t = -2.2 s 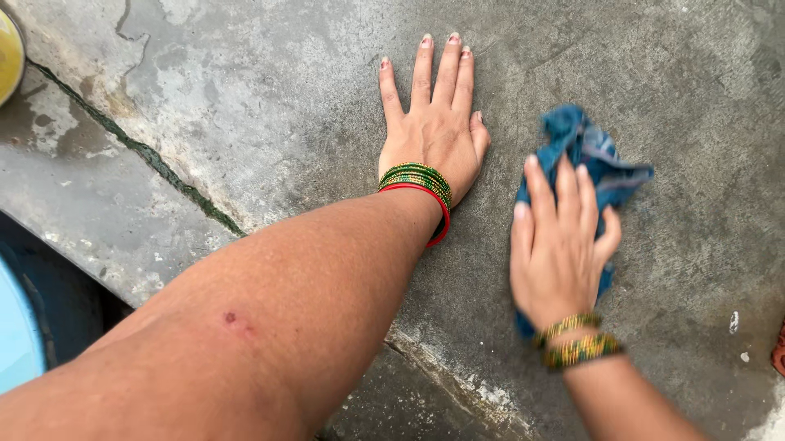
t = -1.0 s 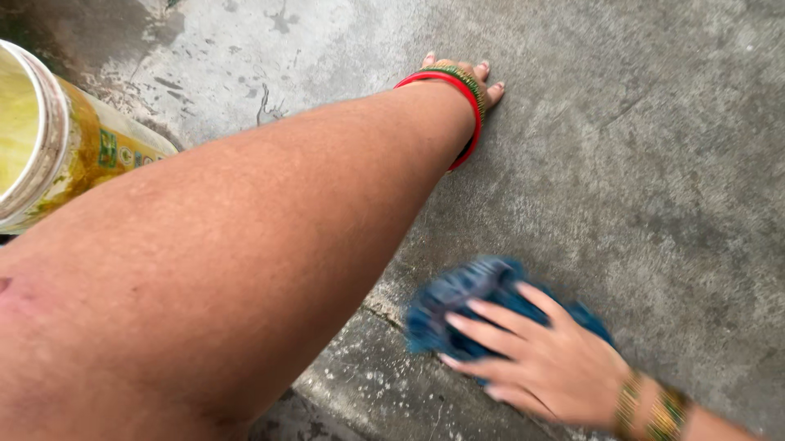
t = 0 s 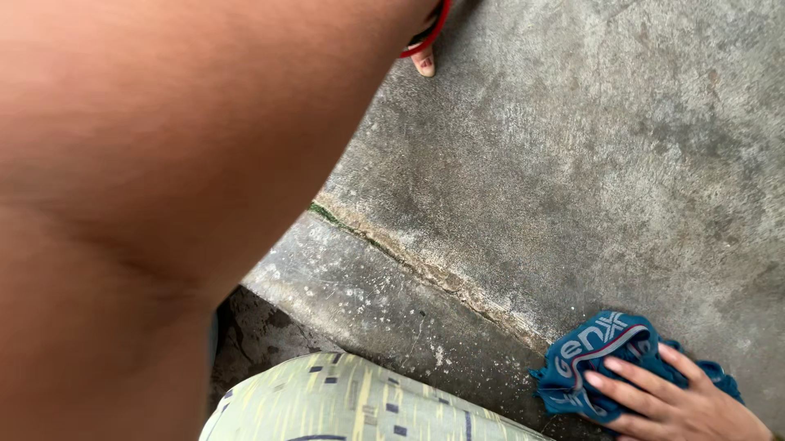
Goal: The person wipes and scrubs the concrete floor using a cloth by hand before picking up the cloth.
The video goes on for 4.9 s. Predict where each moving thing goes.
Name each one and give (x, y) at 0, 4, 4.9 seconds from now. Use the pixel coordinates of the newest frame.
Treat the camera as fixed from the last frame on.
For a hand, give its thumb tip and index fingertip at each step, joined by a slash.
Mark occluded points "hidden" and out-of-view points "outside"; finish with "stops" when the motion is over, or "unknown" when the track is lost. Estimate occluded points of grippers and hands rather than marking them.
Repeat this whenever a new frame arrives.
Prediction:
blue cloth: (619, 370) (571, 124) (528, 77)
right hand: (609, 439)/(589, 414) (542, 204)/(525, 154) (483, 143)/(475, 85)

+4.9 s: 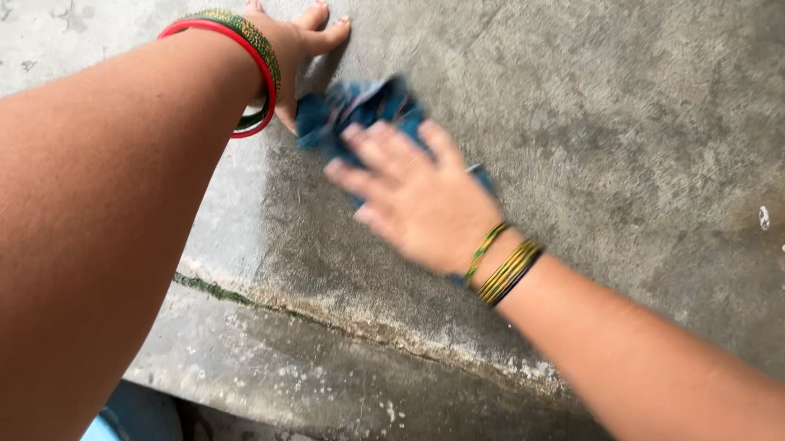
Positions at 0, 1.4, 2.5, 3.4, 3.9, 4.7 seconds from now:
blue cloth: (383, 141) (578, 29) (510, 1) (596, 75) (655, 64) (518, 76)
left hand: (281, 138)/(343, 24) (300, 137)/(350, 17) (297, 131)/(347, 9) (519, 143)/(515, 65) (521, 134)/(508, 68) (522, 132)/(502, 57)
right hand: (364, 210)/(339, 160) (532, 66)/(536, 20) (471, 38)/outside (531, 112)/(544, 58) (605, 98)/(609, 49) (483, 132)/(473, 83)

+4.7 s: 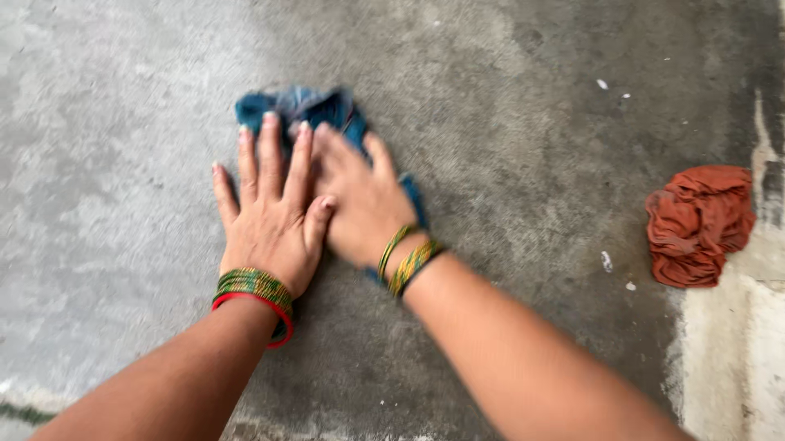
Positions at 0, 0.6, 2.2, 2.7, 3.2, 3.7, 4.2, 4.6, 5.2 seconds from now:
blue cloth: (337, 141) (633, 153) (609, 351) (657, 321) (648, 402) (646, 408) (657, 356) (591, 334) (646, 365)
left hand: (335, 195)/(304, 129) (338, 195)/(305, 130) (349, 205)/(315, 134) unknown
right hand: (312, 195)/(297, 150) (600, 145)/(622, 125) (576, 380)/(579, 331) (613, 336)/(617, 294) (607, 417)/(617, 371) (603, 419)/(614, 371) (618, 355)/(653, 320) (533, 333)/(560, 287) (608, 374)/(618, 329)

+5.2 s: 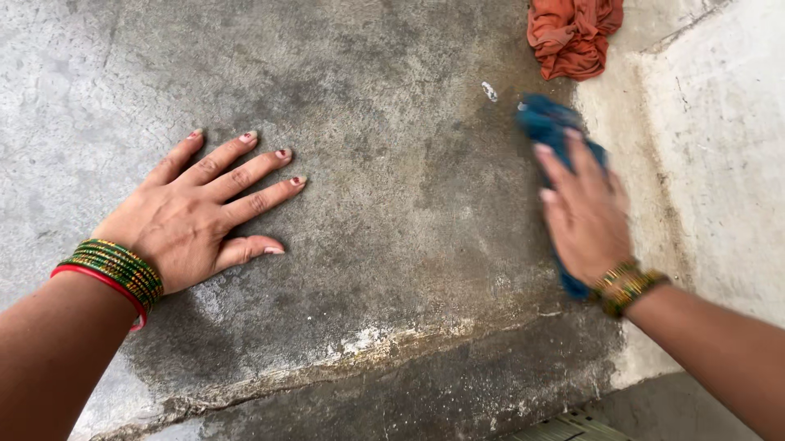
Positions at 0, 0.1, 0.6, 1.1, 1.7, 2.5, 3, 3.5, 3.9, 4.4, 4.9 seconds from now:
blue cloth: (567, 165) (585, 185) (312, 149) (218, 161) outside (410, 41) (99, 43) outside outside (478, 32) outside
left hand: (277, 252)/(305, 174) (277, 253)/(304, 173) (257, 240)/(241, 127) (135, 156)/(78, 65) (137, 143)/(72, 55) (149, 140)/(77, 55) (147, 137)/(50, 48) (147, 126)/(53, 39) (141, 120)/(50, 38) (143, 123)/(48, 40) (179, 122)/(88, 43)
right hand: (537, 190)/(534, 144) (542, 210)/(548, 162) (282, 195)/(265, 139) (207, 238)/(166, 198) (278, 24)/outside (411, 74)/(395, 46) (105, 100)/(65, 49) outside (123, 42)/outside (449, 41)/outside unknown

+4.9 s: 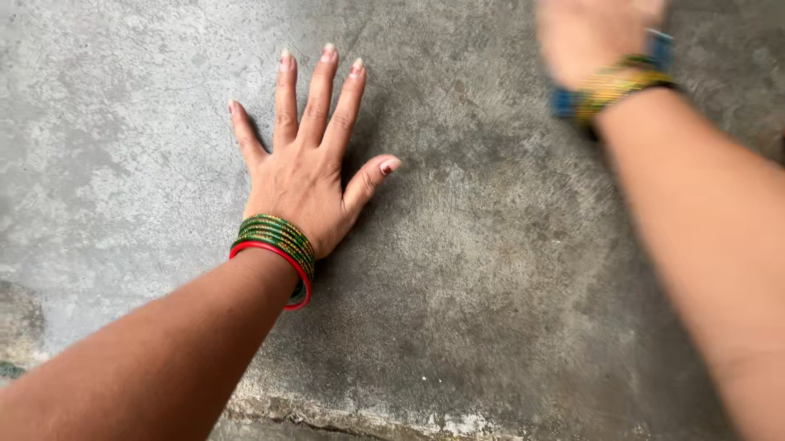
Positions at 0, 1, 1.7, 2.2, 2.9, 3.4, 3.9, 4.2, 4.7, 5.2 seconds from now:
blue cloth: (673, 87) outside outside outside outside outside outside outside (368, 48) (665, 108)
left hand: (399, 156)/(359, 63) (379, 126)/(345, 50) (373, 131)/(333, 47) (383, 132)/(342, 50) (378, 138)/(335, 57) (379, 136)/(340, 55) (377, 138)/(336, 58) (380, 143)/(340, 60) (386, 146)/(345, 62) (390, 144)/(349, 62)

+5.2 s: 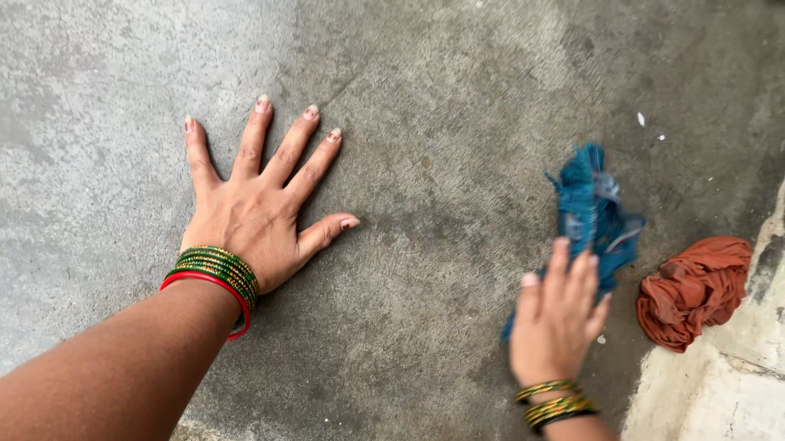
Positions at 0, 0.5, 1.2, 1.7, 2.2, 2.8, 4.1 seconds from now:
blue cloth: (586, 233) (558, 235) outside hidden hidden hidden hidden
left hand: (356, 218)/(336, 129) (353, 208)/(339, 125) outside unknown
right hand: (531, 271)/(565, 233) (486, 286)/(512, 238) outside unknown

